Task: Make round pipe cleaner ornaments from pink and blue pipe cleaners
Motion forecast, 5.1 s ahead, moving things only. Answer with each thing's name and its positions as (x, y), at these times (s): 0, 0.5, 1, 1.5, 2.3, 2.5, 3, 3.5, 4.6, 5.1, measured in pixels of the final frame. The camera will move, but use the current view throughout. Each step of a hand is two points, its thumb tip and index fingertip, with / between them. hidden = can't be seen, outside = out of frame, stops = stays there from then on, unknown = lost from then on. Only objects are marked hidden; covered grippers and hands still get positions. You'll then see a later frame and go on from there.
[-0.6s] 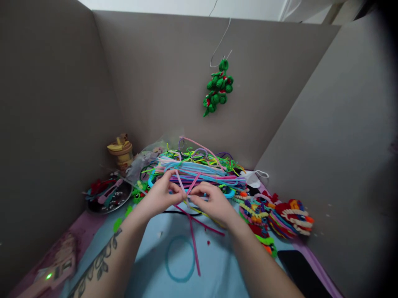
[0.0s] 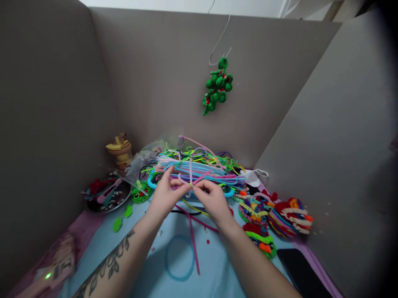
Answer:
pink and lilac pipe cleaner star frame: (191, 185) (188, 186) (175, 183) (175, 182) (187, 186) (186, 187) (175, 189) (175, 188) (186, 194) (178, 177)
left hand: (191, 184)/(174, 165) (189, 185)/(176, 167) (177, 180)/(175, 171) (176, 179)/(168, 165) (187, 184)/(178, 166) (188, 186)/(178, 168) (179, 184)/(175, 173) (176, 184)/(177, 175) (187, 193)/(183, 176) (178, 179)/(163, 158)
right hand: (194, 187)/(194, 193) (189, 190)/(190, 194) (186, 201)/(187, 204) (196, 190)/(193, 191) (189, 190)/(189, 195) (188, 190)/(188, 194) (184, 204)/(184, 207) (187, 211)/(186, 212) (195, 188)/(193, 188) (195, 187)/(196, 175)

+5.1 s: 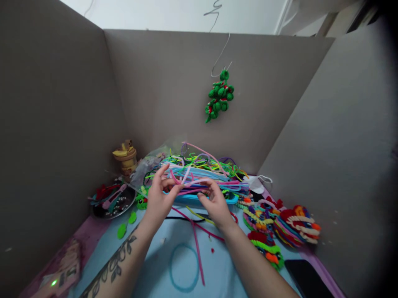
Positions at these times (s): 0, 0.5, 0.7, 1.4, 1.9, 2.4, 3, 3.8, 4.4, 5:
pink and lilac pipe cleaner star frame: (183, 183) (187, 191) (190, 193) (185, 194) (190, 192) (193, 185) (192, 185) (194, 211) (192, 214) (190, 195)
left hand: (183, 185)/(169, 165) (188, 190)/(181, 175) (190, 197)/(187, 179) (184, 193)/(178, 178) (190, 188)/(181, 179) (187, 192)/(183, 176) (184, 187)/(180, 173) (188, 191)/(184, 177) (184, 212)/(189, 210) (187, 192)/(186, 200)
right hand: (199, 194)/(200, 181) (201, 193)/(202, 182) (192, 199)/(190, 200) (225, 183)/(218, 190) (197, 193)/(196, 196) (199, 190)/(197, 193) (196, 192)/(194, 193) (201, 188)/(199, 192) (203, 199)/(200, 203) (223, 184)/(216, 181)

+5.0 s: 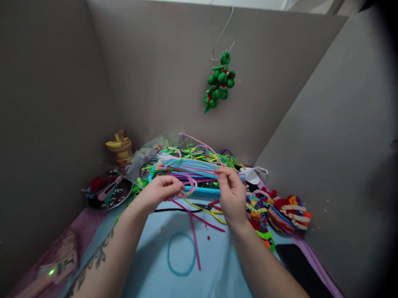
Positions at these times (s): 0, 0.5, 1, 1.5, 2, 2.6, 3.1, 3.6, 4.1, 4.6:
pink and lilac pipe cleaner star frame: (187, 185) (187, 187) (187, 186) (188, 187) (191, 192) (191, 195) (189, 191) (190, 185) (182, 198) (190, 200)
right hand: (221, 174)/(213, 172) (190, 192)/(186, 192) (191, 195)/(184, 193) (193, 190)/(192, 183) (192, 197)/(194, 199) (190, 200)/(188, 201) (188, 196)/(186, 194) (194, 184)/(191, 182) (189, 190)/(189, 188) (194, 191)/(195, 195)

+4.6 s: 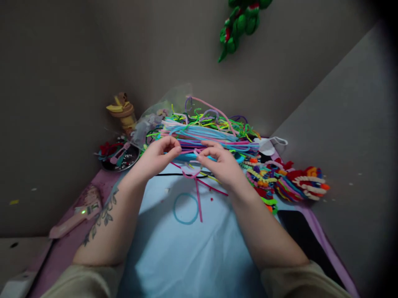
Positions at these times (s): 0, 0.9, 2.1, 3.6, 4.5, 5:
pink and lilac pipe cleaner star frame: (193, 166) (198, 205) (193, 187) stops
light blue pipe cleaner ring: (186, 209) (192, 173) (189, 174) (203, 203) (203, 211) (204, 211)
left hand: (183, 150)/(181, 153) (187, 173)/(185, 170) (178, 177)/(178, 178) (200, 204)/(202, 207) (197, 198)/(196, 203) (199, 201)/(201, 206)
right hand: (197, 157)/(198, 162) (207, 195)/(207, 201) (207, 196)/(205, 189) (209, 200)/(206, 202) (212, 199)/(212, 202) (210, 202)/(207, 205)

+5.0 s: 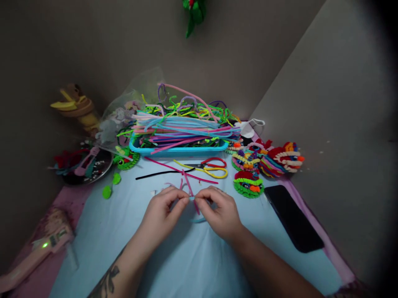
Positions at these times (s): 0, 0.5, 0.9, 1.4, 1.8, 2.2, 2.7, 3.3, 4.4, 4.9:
light blue pipe cleaner ring: (194, 209) (192, 221) (193, 221) (189, 217) (192, 216) (192, 217) (194, 209) (194, 201) (195, 210) (198, 216)
left hand: (188, 200)/(190, 204) (188, 197)/(186, 204) (186, 205)/(190, 210) (185, 194)/(185, 200) (184, 197)/(187, 199) (187, 201)/(188, 207) (184, 194)/(186, 192) (163, 180)/(161, 179) (191, 205)/(193, 202) (193, 201)/(194, 202)
right hand: (200, 198)/(197, 202) (195, 204)/(194, 210) (199, 199)/(196, 204) (195, 202)/(192, 199) (200, 203)/(194, 202) (196, 197)/(193, 198) (195, 196)/(195, 201) (218, 179)/(219, 178) (198, 198)/(199, 189) (195, 198)/(194, 198)

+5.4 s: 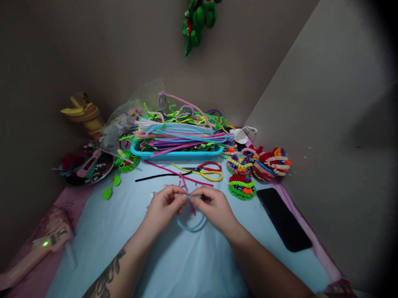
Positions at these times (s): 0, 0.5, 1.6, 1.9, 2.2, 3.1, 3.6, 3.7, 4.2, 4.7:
light blue pipe cleaner ring: (192, 214) (194, 213) (201, 216) (199, 214) (200, 216) (197, 216) (198, 216) (199, 215) (197, 215) (199, 217)
left hand: (189, 196)/(186, 195) (188, 199)/(182, 186) (192, 203)/(190, 194) (188, 203)/(193, 199) (190, 202)/(192, 200) (186, 203)/(189, 197) (191, 202)/(188, 213) (191, 200)/(192, 209) (185, 203)/(190, 197) (191, 202)/(188, 210)
right hand: (191, 198)/(188, 198) (194, 196)/(191, 199) (196, 196)/(195, 200) (195, 194)/(196, 199) (197, 195)/(195, 199) (197, 197)/(196, 203) stops

